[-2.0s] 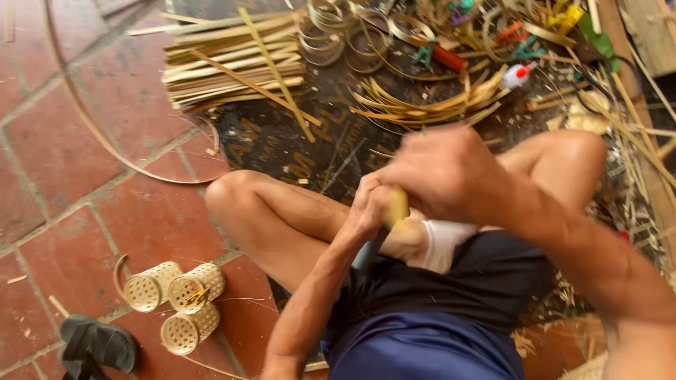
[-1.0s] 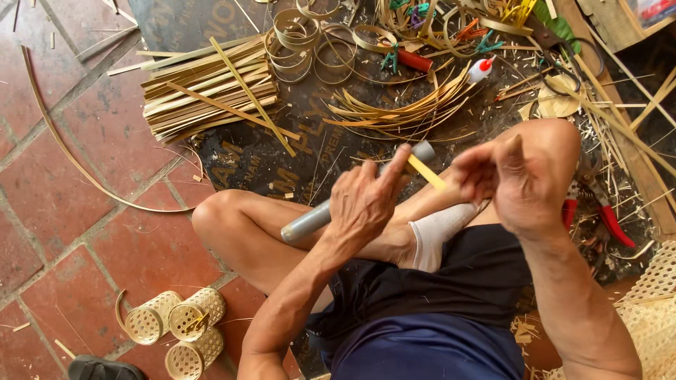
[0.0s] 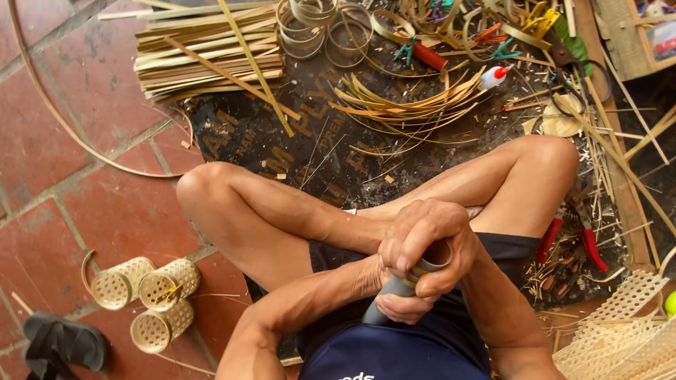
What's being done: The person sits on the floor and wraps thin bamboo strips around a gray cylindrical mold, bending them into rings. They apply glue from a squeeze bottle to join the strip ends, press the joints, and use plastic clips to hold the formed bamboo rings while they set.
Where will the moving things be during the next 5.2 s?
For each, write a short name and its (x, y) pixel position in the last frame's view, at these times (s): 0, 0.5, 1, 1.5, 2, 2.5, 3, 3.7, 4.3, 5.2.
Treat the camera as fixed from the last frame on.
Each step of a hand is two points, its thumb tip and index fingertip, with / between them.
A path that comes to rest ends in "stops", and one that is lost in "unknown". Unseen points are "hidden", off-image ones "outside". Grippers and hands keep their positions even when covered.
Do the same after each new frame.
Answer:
gray cylindrical pipe mold: (404, 283) (339, 178) (278, 162) (285, 160) (375, 202) (404, 258) (400, 228) (363, 244) (407, 251) (339, 183)
thin yellow bamboo strip: (418, 268) (365, 167) hidden hidden hidden hidden hidden hidden hidden hidden
thin yellow-green bamboo strip: (257, 68) (257, 68) (257, 68) (308, 36) (470, 189) (443, 249) (469, 268) (457, 240) (448, 220) (360, 160)
left hand: (440, 246)/(452, 295) (324, 143)/(349, 160) (226, 146)/(253, 125) (231, 140)/(272, 119) (354, 163)/(392, 170) (386, 230)/(425, 244) (404, 185)/(423, 182) (450, 245)/(466, 219) (415, 201)/(442, 219) (326, 140)/(350, 165)
right hand: (422, 290)/(408, 263) (382, 180)/(390, 154) (305, 60)/(309, 61) (313, 42)/(315, 47) (448, 183)/(444, 176) (523, 210)/(508, 203) (435, 275)/(441, 239) (447, 260)/(431, 220) (476, 217)/(478, 176) (381, 170)/(379, 154)

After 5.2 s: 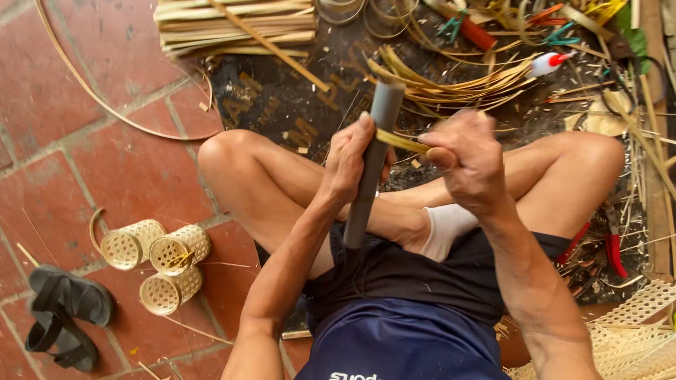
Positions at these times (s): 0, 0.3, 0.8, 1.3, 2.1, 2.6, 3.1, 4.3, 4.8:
gray cylindrical pipe mold: (371, 165) (290, 138) (283, 132) (360, 161) (440, 171) (492, 201) (490, 201) (479, 179) (460, 252)
thin yellow-green bamboo strip: (404, 142) (420, 42) hidden hidden hidden hidden hidden hidden hidden
thin tan bamboo strip: (269, 44) (269, 44) (241, 32) (417, 84) (566, 221) (609, 279) hidden (549, 185) (551, 238)
left hand: (364, 116)/(384, 146) (229, 111)/(269, 86) (229, 110)/(259, 86) (328, 125)/(363, 136) (434, 147)/(452, 165) (488, 173)/(498, 205) (481, 204)/(475, 203) (484, 181)/(490, 148) (477, 203)/(501, 251)
right hand: (424, 155)/(422, 138) (442, 63)/(444, 59) (298, 48)/(302, 45) (444, 72)/(446, 77) (593, 219)/(588, 210) outside/(670, 319) (506, 173)/(506, 168) (527, 195)/(522, 176) (548, 247)/(537, 196)

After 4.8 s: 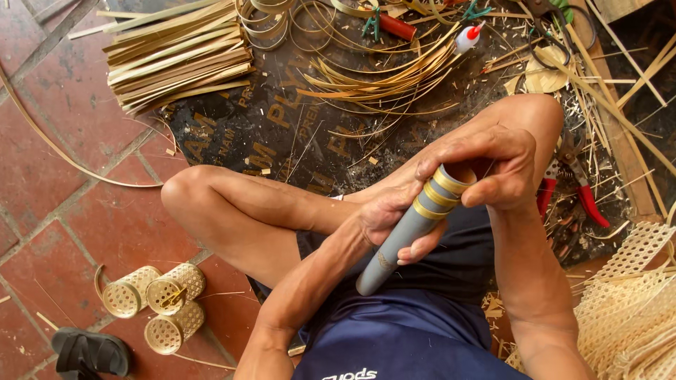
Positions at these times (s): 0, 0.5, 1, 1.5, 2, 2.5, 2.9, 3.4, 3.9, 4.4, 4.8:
gray cylindrical pipe mold: (412, 229) (400, 217) (277, 158) (252, 161) (255, 163) (317, 166) (356, 189) (379, 210) (370, 220) (356, 244) (384, 221)
thin tan bamboo strip: (440, 192) (424, 166) (337, 58) hidden hidden hidden hidden hidden hidden hidden hidden
thin yellow-green bamboo strip: hidden hidden hidden hidden (209, 81) (352, 61) (437, 151) (460, 219) (414, 218) (374, 229) (394, 196)
left hand: (418, 177)/(451, 219) (404, 160)/(428, 176) (232, 125)/(266, 109) (191, 143)/(222, 115) (195, 148)/(223, 120) (267, 131)/(312, 132) (325, 154)/(365, 156) (350, 184)/(385, 188) (333, 199)/(373, 206) (373, 184)/(388, 170) (365, 190)/(402, 191)
right hand: (470, 204)/(446, 156) (427, 133)/(419, 121) (370, 77)/(375, 72) (351, 42)/(360, 40) (244, 82)/(247, 83) (331, 80)/(325, 74) (412, 150)/(405, 150) (482, 228)/(480, 210) (513, 204)/(479, 204) (343, 210)/(356, 187) (440, 158)/(421, 135)

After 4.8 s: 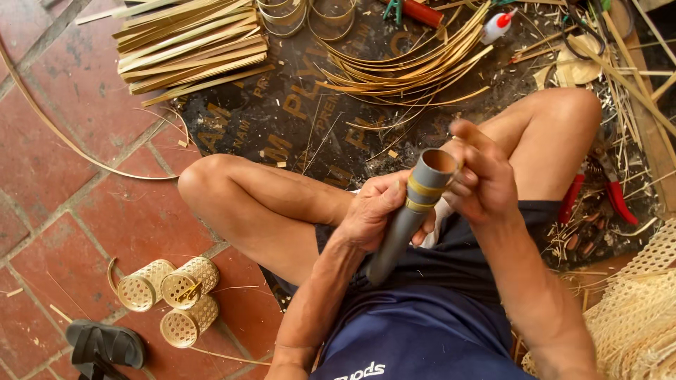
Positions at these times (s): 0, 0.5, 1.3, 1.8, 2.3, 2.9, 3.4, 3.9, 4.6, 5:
gray cylindrical pipe mold: (410, 217) (358, 182) (417, 239) (393, 205) (185, 112) (192, 209) (175, 253) stops
thin yellow-green bamboo strip: (425, 192) (430, 139) (445, 205) (425, 148) (334, 54) hidden hidden hidden hidden hidden
bundle of curved bamboo strips: (407, 76) (407, 76) (407, 76) (407, 76) (407, 76) (431, 79) (360, 20) (382, 93) (405, 111) (405, 111)
curved orange-tan bamboo strip: hidden hidden hidden hidden hidden hidden hidden hidden (426, 68) (460, 101)
left hand: (395, 186)/(432, 187) (417, 161)/(418, 125) (425, 192)/(452, 234) (403, 152)/(428, 176) (148, 61)/(203, 84) (164, 182)/(159, 190) (248, 131)/(229, 107) (413, 81)/(409, 77) (396, 87)/(395, 82) (398, 151)/(404, 143)
right hand: (476, 152)/(456, 128) (436, 180)/(426, 151) (467, 217)/(450, 160) (441, 128)/(436, 94) (372, 83)/(378, 74) (413, 101)/(399, 84) (373, 96)/(371, 74) (417, 137)/(429, 115) (505, 175)/(510, 164) (491, 90)/(480, 82)

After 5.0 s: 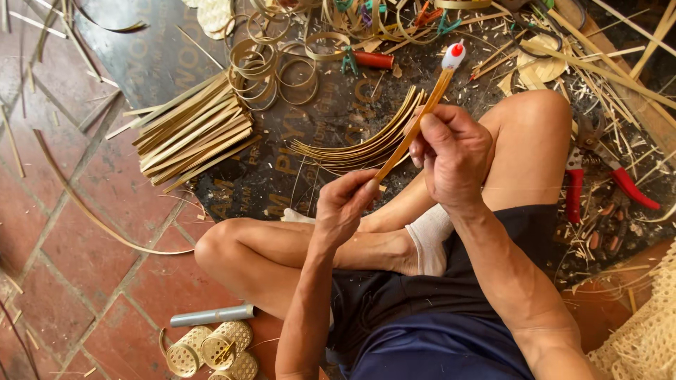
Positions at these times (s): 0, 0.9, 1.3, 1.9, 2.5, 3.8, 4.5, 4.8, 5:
curved orange-tan bamboo strip: (414, 129) (409, 198) hidden hidden hidden hidden hidden hidden hidden
curved yellow-green bamboo strip: hidden hidden hidden (374, 134) (436, 206) (412, 266) stops
left hand: (374, 185)/(379, 176) (331, 208)/(333, 203) (145, 122)/(145, 115) (356, 148)/(354, 145) (346, 244)/(347, 238) (401, 274)/(405, 272) (403, 274)/(407, 270) stops
right hand: (432, 116)/(423, 110) (491, 135)/(487, 126) (448, 137)/(443, 132) (446, 142)/(440, 137) (491, 138)/(476, 146) (428, 270)/(421, 257) stops

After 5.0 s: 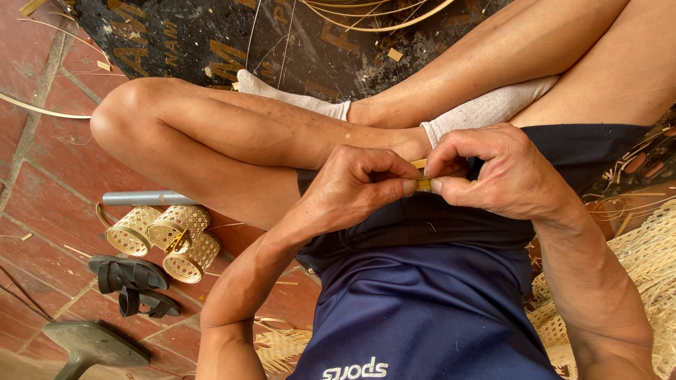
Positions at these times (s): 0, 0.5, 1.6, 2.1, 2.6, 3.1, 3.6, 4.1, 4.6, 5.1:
curved yellow-green bamboo strip: (423, 177) (421, 173) (446, 121) (430, 109) outside outside outside (484, 1) outside outside
left hand: (410, 186)/(415, 180) (413, 184)/(409, 178) (434, 169)/(442, 131) (433, 150)/(431, 118) (439, 67)/(425, 4) (458, 68)/outside (495, 84)/(495, 7) (504, 87)/(504, 23) (518, 83)/(524, 8) (464, 66)/outside
right hand: (438, 184)/(436, 172) (421, 191)/(425, 177) (448, 168)/(448, 159) (433, 146)/(433, 140) outside (610, 47)/outside (651, 59)/outside outside outside outside

